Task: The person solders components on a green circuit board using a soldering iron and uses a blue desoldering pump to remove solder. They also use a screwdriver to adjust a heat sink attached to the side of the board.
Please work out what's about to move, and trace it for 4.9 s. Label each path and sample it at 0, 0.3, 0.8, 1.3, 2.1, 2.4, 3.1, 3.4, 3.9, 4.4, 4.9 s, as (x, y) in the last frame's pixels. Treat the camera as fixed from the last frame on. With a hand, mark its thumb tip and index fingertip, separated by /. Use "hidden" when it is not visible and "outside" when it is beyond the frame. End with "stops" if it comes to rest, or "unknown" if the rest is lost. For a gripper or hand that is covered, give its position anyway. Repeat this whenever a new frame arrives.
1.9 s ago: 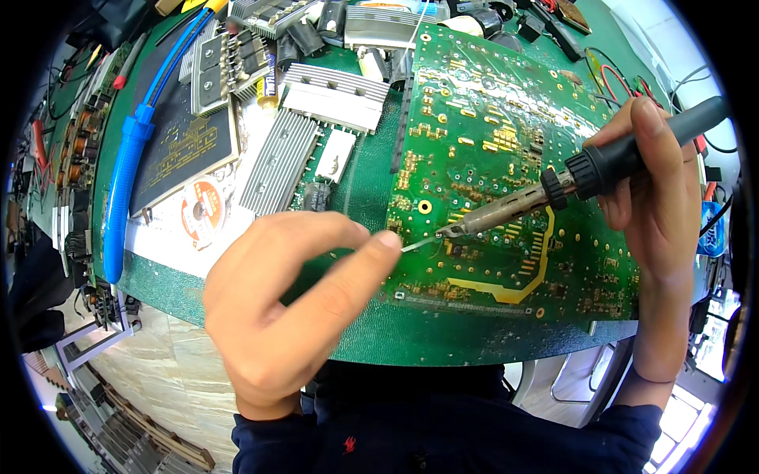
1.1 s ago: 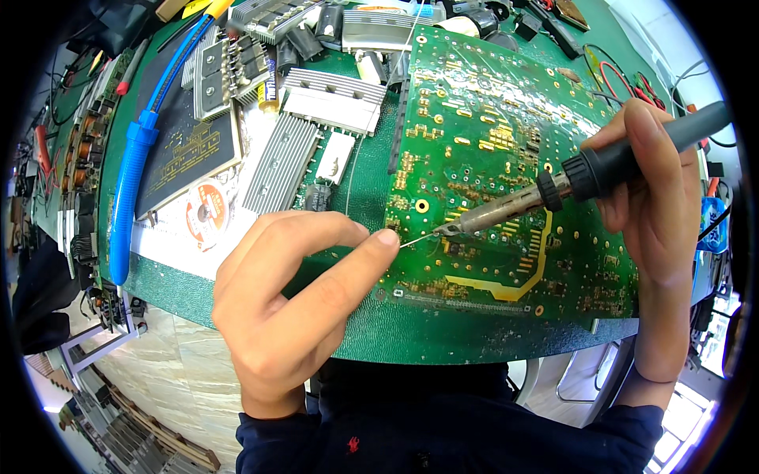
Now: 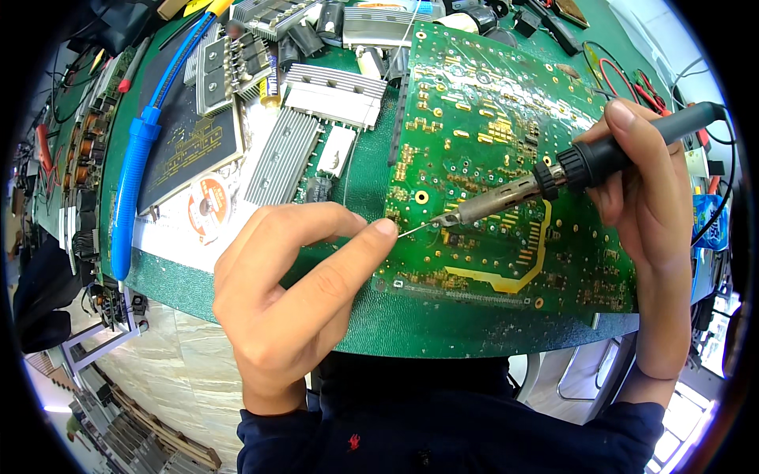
black-handled soldering iron: (579, 166) (579, 166) (579, 165) (582, 167) (583, 170) (580, 166) (580, 168) (577, 162) (572, 144) (573, 131) (568, 141)
blue desoldering pump: (136, 146) (136, 146) (136, 146) (136, 146) (136, 146) (136, 146) (136, 146) (136, 146) (142, 124) hidden (217, 471)
thin silver solder wire: (407, 232) (406, 231) (407, 231) (412, 231) (405, 229) (406, 231) (407, 229) (369, 221) (357, 213) stops
left hand: (356, 254)/(383, 225) (357, 250)/(383, 222) (361, 248)/(386, 221) (362, 247)/(388, 222) (359, 249)/(376, 227) (362, 250)/(379, 228) (356, 240)/(376, 223) (333, 227)/(342, 216) (158, 122)/(131, 109) unknown
right hand: (617, 93)/(584, 138) (619, 91)/(585, 140) (620, 89)/(587, 138) (624, 95)/(590, 139) (627, 95)/(594, 138) (625, 90)/(591, 136) (624, 94)/(591, 138) (612, 98)/(583, 142) (587, 95)/(577, 140) (587, 95)/(566, 123) (596, 93)/(582, 136)

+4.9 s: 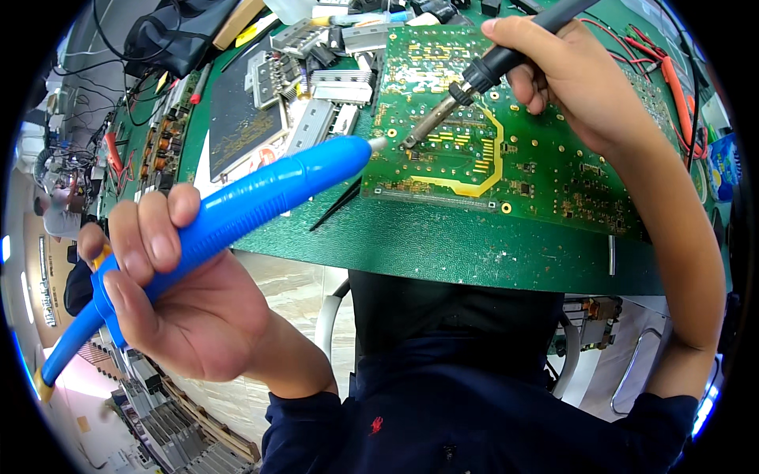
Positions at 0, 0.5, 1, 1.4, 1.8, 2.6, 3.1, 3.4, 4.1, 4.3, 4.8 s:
black-handled soldering iron: (489, 69) (486, 69) (487, 72) (488, 73) (489, 73) (488, 75) (488, 73) (492, 73) (533, 62) (524, 47) outside
blue desoldering pump: (208, 228) (255, 235) (278, 245) (285, 248) (315, 260) (307, 235) (294, 255) (191, 290) (194, 247) (187, 273) (181, 351)
left hand: (107, 290)/(96, 254) (162, 291)/(146, 262) (193, 338)/(147, 293) (208, 357)/(153, 305) (235, 405)/(193, 345) (171, 309)/(224, 328) (217, 330)/(186, 306) (165, 390)/(136, 334) (153, 344)/(141, 299) (148, 370)/(131, 326) (138, 353)/(140, 338)
right hand: (486, 24)/(506, 64) (485, 16)/(498, 64) (488, 21)/(504, 68) (486, 25)/(502, 69) (490, 26)/(505, 68) (497, 26)/(505, 71) (490, 25)/(509, 71) (489, 23)/(507, 69) (554, 6)/(531, 41) outside/(521, 19) outside

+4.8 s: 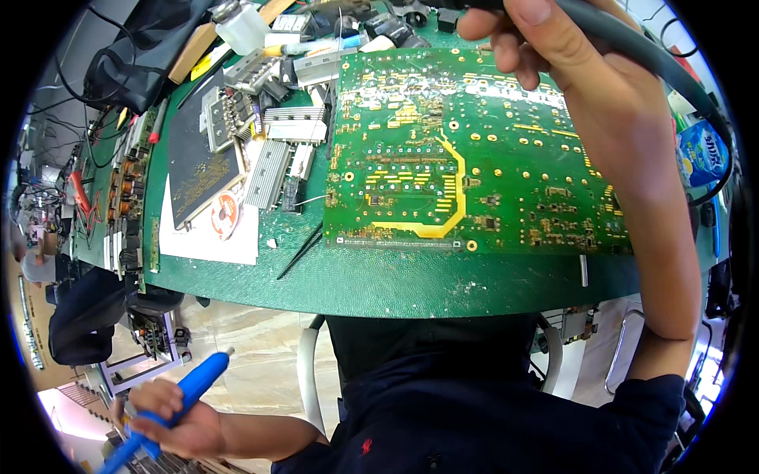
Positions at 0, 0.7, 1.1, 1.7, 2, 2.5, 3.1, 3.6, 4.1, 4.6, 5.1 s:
black-handled soldering iron: (540, 9) (569, 327) (506, 344) (483, 347) (454, 354) (648, 254) (669, 232) (661, 184) (634, 164) (656, 158) (635, 199)
blue desoldering pump: (173, 406) (389, 391) (398, 374) (392, 360) (383, 359) (218, 256) (185, 151) (192, 157) stops
thin silver solder wire: (310, 200) (310, 200) (310, 200) (310, 200) (310, 200) (310, 200) (310, 200) (300, 189) (304, 200) (311, 216) (346, 222)
left hand: (134, 414)/(133, 398) (412, 356)/(402, 354) (468, 349)/(468, 333) (493, 345)/(475, 346) (460, 345)/(458, 332) (217, 281)/(169, 238) (230, 190)/(211, 163) (275, 196)/(281, 184) (285, 208)/(276, 187) (288, 215)/(283, 205) (328, 235)/(326, 217)
right hand: outside (643, 445)/(573, 329) (599, 437)/(517, 348) (595, 430)/(493, 354) (569, 440)/(472, 346) (653, 339)/(650, 259) (672, 288)/(677, 239) (711, 217)/(666, 149) (702, 199)/(646, 136) (702, 216)/(671, 138) (691, 237)/(659, 162)

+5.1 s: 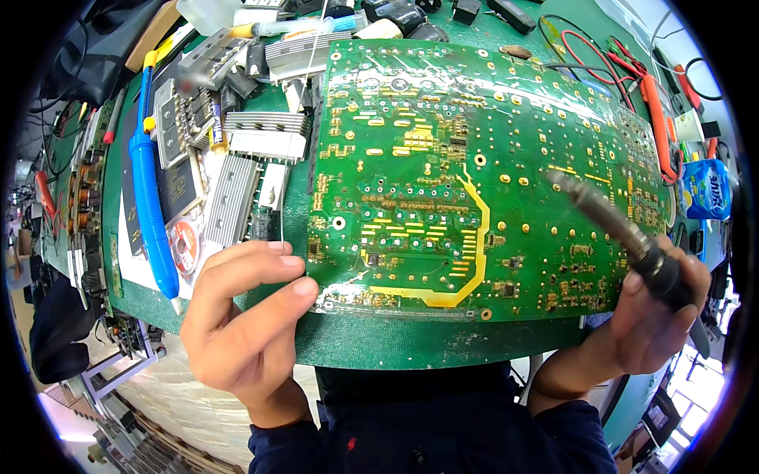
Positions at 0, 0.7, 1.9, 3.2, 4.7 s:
black-handled soldering iron: (656, 268) (616, 313) (588, 155) (688, 217) (568, 126)
thin silver solder wire: (336, 286) (430, 265) (435, 265) (394, 257) (399, 265)
left hand: (311, 291)/(309, 278) (369, 283)/(402, 264) (378, 269)/(406, 257) (347, 259)/(364, 254) (345, 262)/(365, 261)
right hand: (698, 322)/(687, 236) (657, 379)/(640, 280) (644, 102)/(608, 137) (720, 161)/(693, 186) (586, 35)/(574, 101)

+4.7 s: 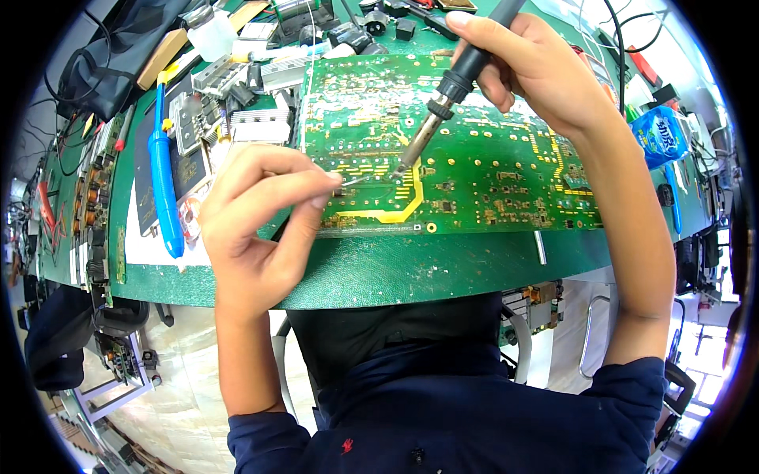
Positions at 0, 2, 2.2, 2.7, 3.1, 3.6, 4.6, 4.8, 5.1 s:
black-handled soldering iron: (458, 83) (460, 90) (458, 94) (447, 94) (452, 95) (462, 87) (447, 84) (453, 85) (458, 88)
thin silver solder wire: (351, 182) (382, 189) (378, 187) (369, 184) (386, 187) (386, 184) (338, 180) (329, 183) (329, 183)
left hand: (316, 191)/(327, 178) (343, 197)/(356, 185) (342, 196)/(355, 183) (337, 195)/(349, 181) (344, 197)/(363, 184) (344, 192)/(362, 181) (310, 187)/(320, 169) (307, 173)/(315, 161) (295, 167)/(305, 154)
right hand: (451, 21)/(462, 67) (447, 18)/(463, 62) (449, 13)/(466, 65) (447, 25)/(468, 61) (455, 30)/(472, 65) (457, 34)/(467, 67) (445, 36)/(473, 77) (458, 39)/(456, 69) (455, 45)/(459, 73)

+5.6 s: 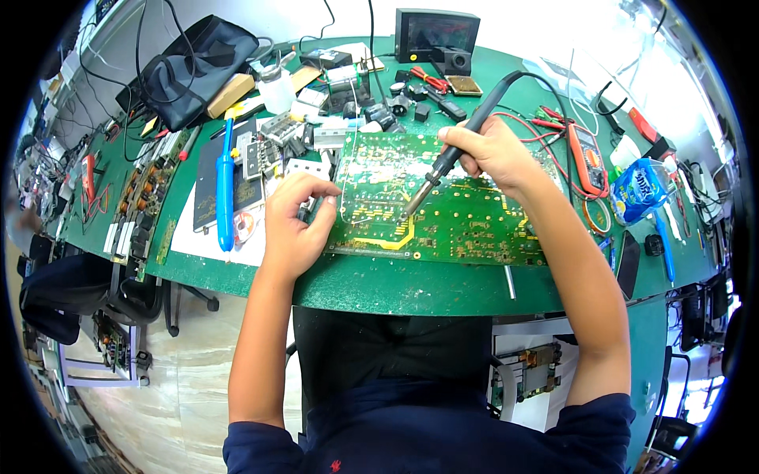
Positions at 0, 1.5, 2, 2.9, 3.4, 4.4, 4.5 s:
black-handled soldering iron: (449, 155) (449, 151) (446, 152) (446, 158) (445, 156) (446, 154) (431, 153)
blue desoldering pump: (225, 180) (225, 180) (225, 180) (225, 180) (225, 180) (200, 174) (161, 192)
clear fume extractor hood: hidden (594, 53) (493, 23) (451, 27) (451, 27) hidden hidden
left hand: (328, 199)/(332, 195) (521, 43)/(542, 0) outside (302, 89)/(284, 57) (287, 231)/(273, 217) (201, 148)/(200, 154) (147, 164)/(159, 161)
right hand: (441, 131)/(450, 148) (436, 135)/(453, 155) (434, 137)/(440, 154) (439, 131)/(446, 149) (438, 131)/(445, 148) (439, 129)/(447, 146) (425, 127)/(432, 145)

